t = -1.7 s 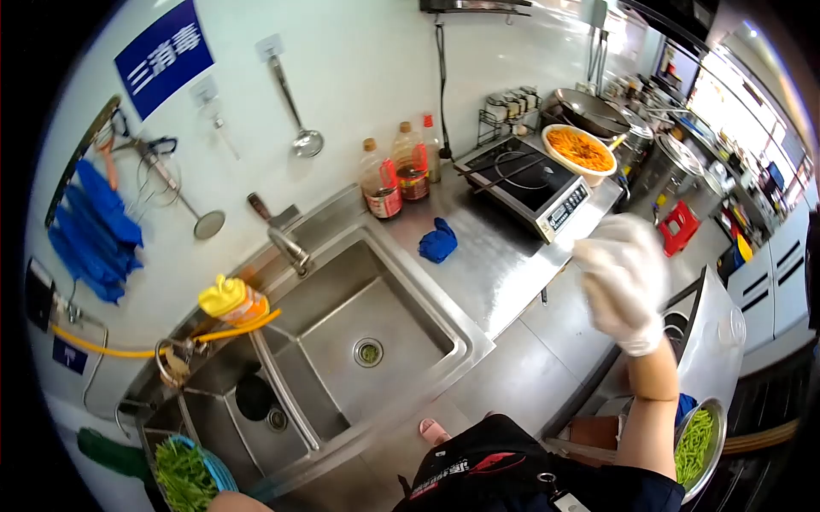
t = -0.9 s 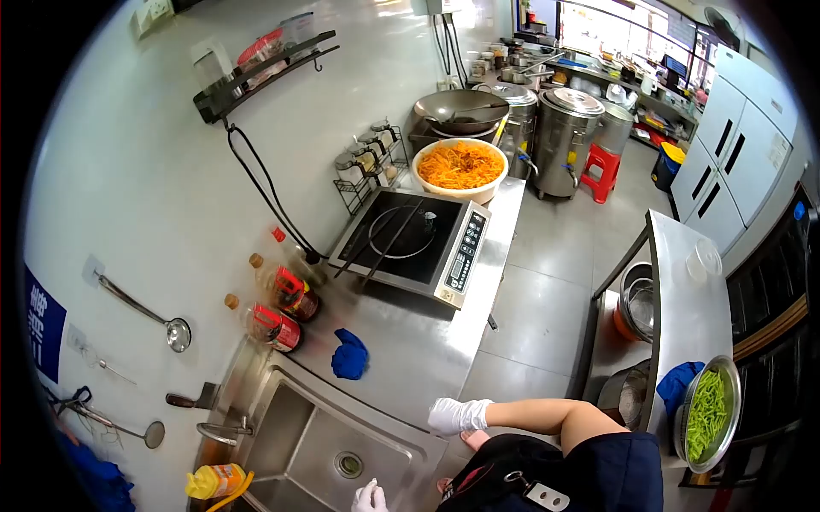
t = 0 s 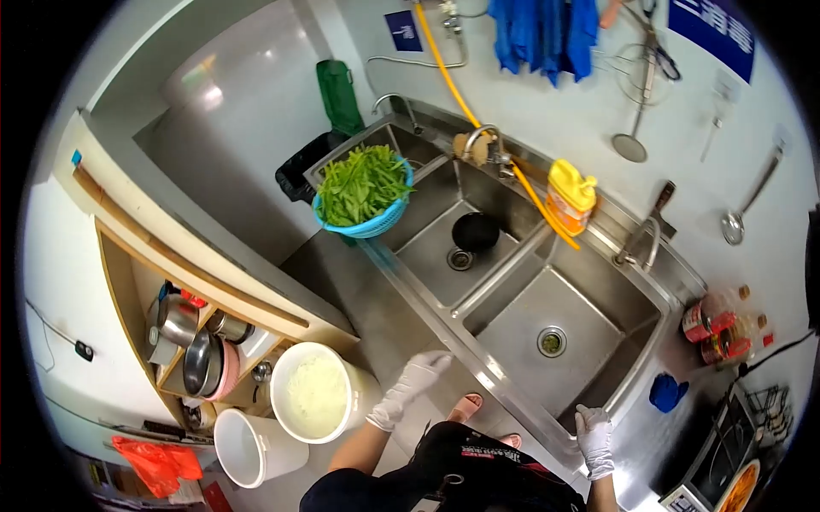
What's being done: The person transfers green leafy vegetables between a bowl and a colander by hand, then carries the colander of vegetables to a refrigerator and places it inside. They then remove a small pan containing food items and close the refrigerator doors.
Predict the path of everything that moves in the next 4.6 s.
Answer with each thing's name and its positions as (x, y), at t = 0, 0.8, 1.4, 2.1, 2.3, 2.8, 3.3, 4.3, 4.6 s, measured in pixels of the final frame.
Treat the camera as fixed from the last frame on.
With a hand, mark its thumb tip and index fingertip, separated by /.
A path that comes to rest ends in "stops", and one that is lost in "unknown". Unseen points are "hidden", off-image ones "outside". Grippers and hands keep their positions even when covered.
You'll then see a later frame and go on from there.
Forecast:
left hand: (449, 360)/(449, 354) (534, 361)/(537, 359) outside unknown
right hand: (579, 417)/(581, 409) (554, 464)/(559, 459) outside unknown

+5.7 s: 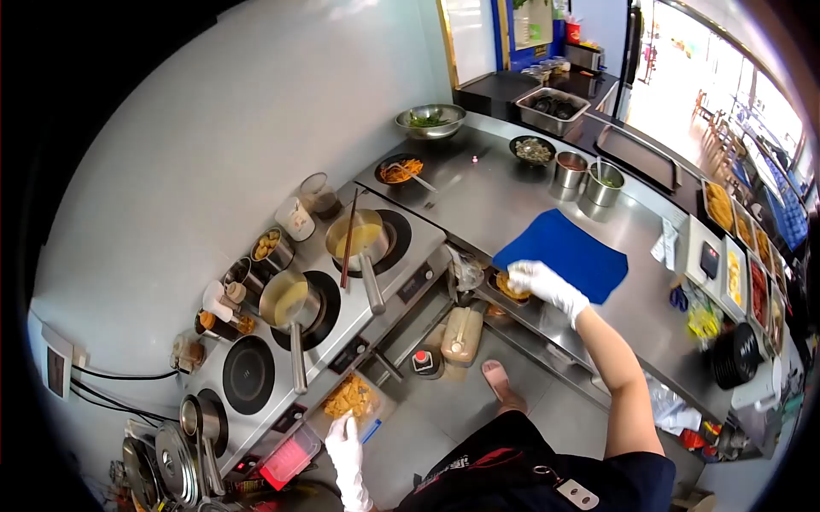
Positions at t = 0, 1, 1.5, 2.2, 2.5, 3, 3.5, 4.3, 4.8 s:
stainless steel bowl: (429, 122) (430, 119) (421, 115) (352, 507) outside outside hidden hidden hidden
small pile of leafy greens: (428, 120) (419, 110) (414, 107) outside outside hidden hidden hidden hidden
left hand: (351, 421)/(349, 414) (400, 378)/(402, 389) (418, 418)/(422, 425) outside outside outside unknown
right hand: (511, 275)/(507, 275) (437, 129)/(434, 129) (438, 126)/(435, 132) (413, 488)/(414, 491) outside outside unknown

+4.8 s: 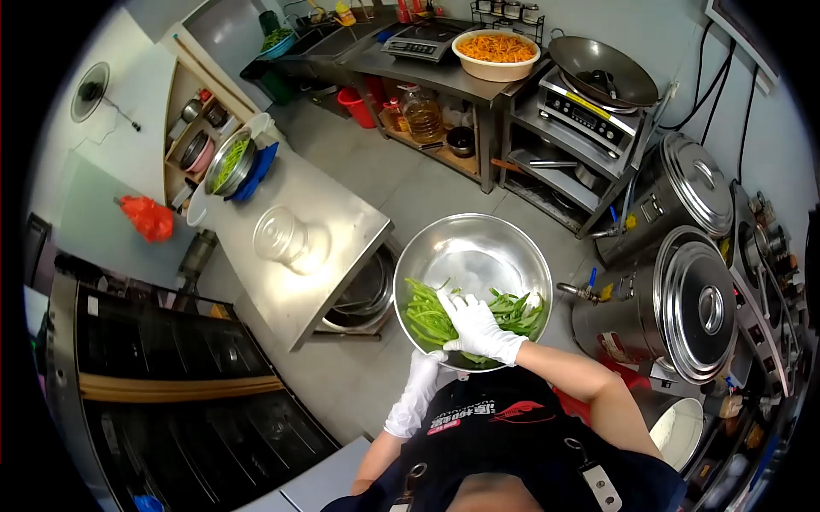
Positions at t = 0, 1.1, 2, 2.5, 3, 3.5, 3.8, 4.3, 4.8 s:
stainless steel bowl: (473, 292) (390, 118) (324, 74) (304, 67) (299, 35) (320, 15) stops
small pile of leafy greens: (468, 319) (394, 120) (324, 79) (296, 71) (287, 41) hidden hidden hidden hidden
left hand: (444, 355)/(443, 341) (385, 149)/(385, 147) (324, 90)/(321, 89) (297, 81)/(296, 81) (287, 49)/(283, 46) (302, 26)/(302, 18) (308, 21)/(309, 12) stops
right hand: (448, 350)/(447, 290) (389, 135)/(377, 115) (321, 78)/(331, 69) (297, 75)/(298, 65) (285, 47)/(291, 39) (306, 23)/(311, 22) (318, 19)/(314, 19) (313, 19)/(310, 18) (309, 24)/(307, 20)

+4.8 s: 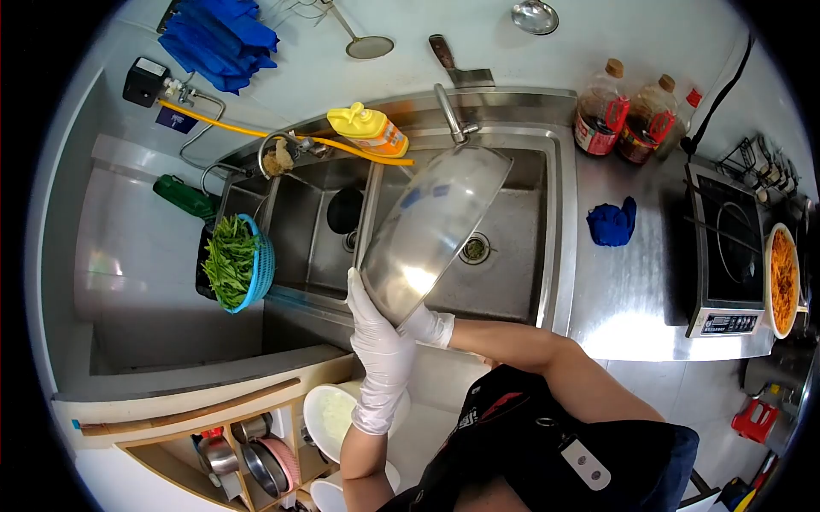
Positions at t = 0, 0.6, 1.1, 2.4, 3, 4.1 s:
stainless steel bowl: (433, 230) (427, 237) (407, 241) (269, 366) (251, 358) (245, 353)
small pile of leafy greens: hidden hidden hidden (283, 390) (262, 379) (254, 375)
left hand: (388, 316)/(350, 271) (388, 324)/(346, 278) (372, 326)/(338, 292) (288, 412)/(286, 400) (264, 400)/(264, 389) (255, 395)/(254, 385)
right hand: (381, 281)/(361, 271) (382, 278)/(355, 276) (358, 313)/(359, 269) (211, 302)/(215, 279) (206, 264)/(219, 225) (220, 257)/(215, 231)

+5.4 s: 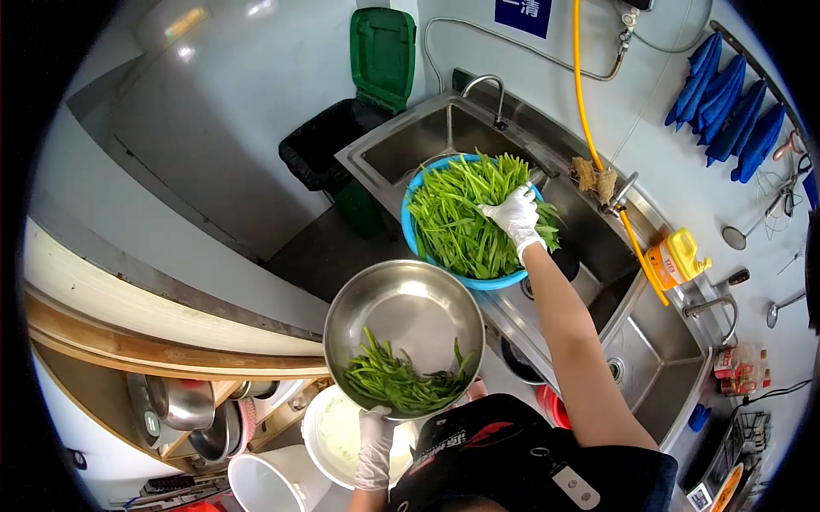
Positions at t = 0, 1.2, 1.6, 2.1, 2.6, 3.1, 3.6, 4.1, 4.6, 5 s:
stainless steel bowl: (404, 339) (401, 334) (396, 328) (399, 319) (406, 314) (406, 309) (398, 323) (388, 328) (390, 332) (390, 337)
small pile of leafy greens: (401, 379) (397, 375) (393, 370) (397, 364) (404, 358) (402, 354) (389, 367) (390, 380) hidden hidden
large bunch of leafy greens: (502, 202) (500, 185) (518, 159) (530, 121) (539, 76) (512, 69) (404, 273) (393, 309) (394, 324) (399, 326)
left hand: (387, 410)/(382, 390) (385, 409)/(383, 386) (381, 406)/(380, 382) (382, 399)/(379, 375) (387, 395)/(385, 370) (389, 386)/(387, 363) (389, 392)/(387, 369) (389, 403)/(385, 382) (390, 407)/(390, 387) (386, 415)/(383, 395)
right hand: (481, 208)/(532, 183) (504, 179)/(527, 165) (534, 143)/(529, 151) (551, 97)/(541, 103) (572, 49)/(556, 54) (579, 47)/(544, 33) (404, 268)/(406, 232) (400, 326)/(401, 258) (416, 315)/(414, 281) (432, 197)/(421, 163)

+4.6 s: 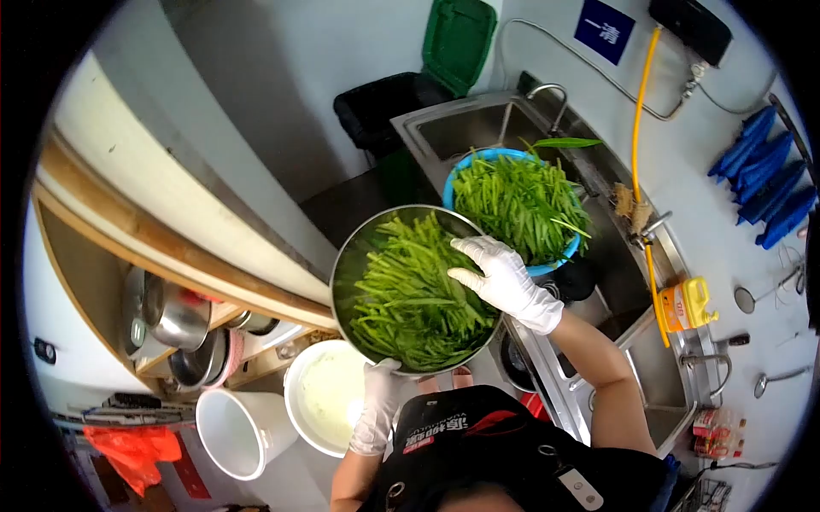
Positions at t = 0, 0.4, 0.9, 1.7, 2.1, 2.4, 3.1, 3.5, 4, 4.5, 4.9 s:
stainless steel bowl: (418, 289) (413, 296) (407, 297) stops
large bunch of leafy greens: (425, 282) (424, 289) (418, 291) stops
handful of leafy greens: hidden hidden (556, 202) (548, 202) (549, 201) (547, 198) (549, 194) (550, 199) (556, 189) (543, 189) (571, 173)
left hand: (398, 363)/(401, 345) (389, 372)/(390, 353) stops
right hand: (454, 274)/(461, 242) (493, 171)/(492, 138) (531, 218)/(533, 207) (556, 178)/(559, 181) (516, 192)/(546, 172) (544, 180)/(548, 179) (544, 178)/(558, 171) (543, 184)/(547, 178) (555, 179)/(565, 172) (545, 186)/(555, 176) (569, 165)/(573, 154)

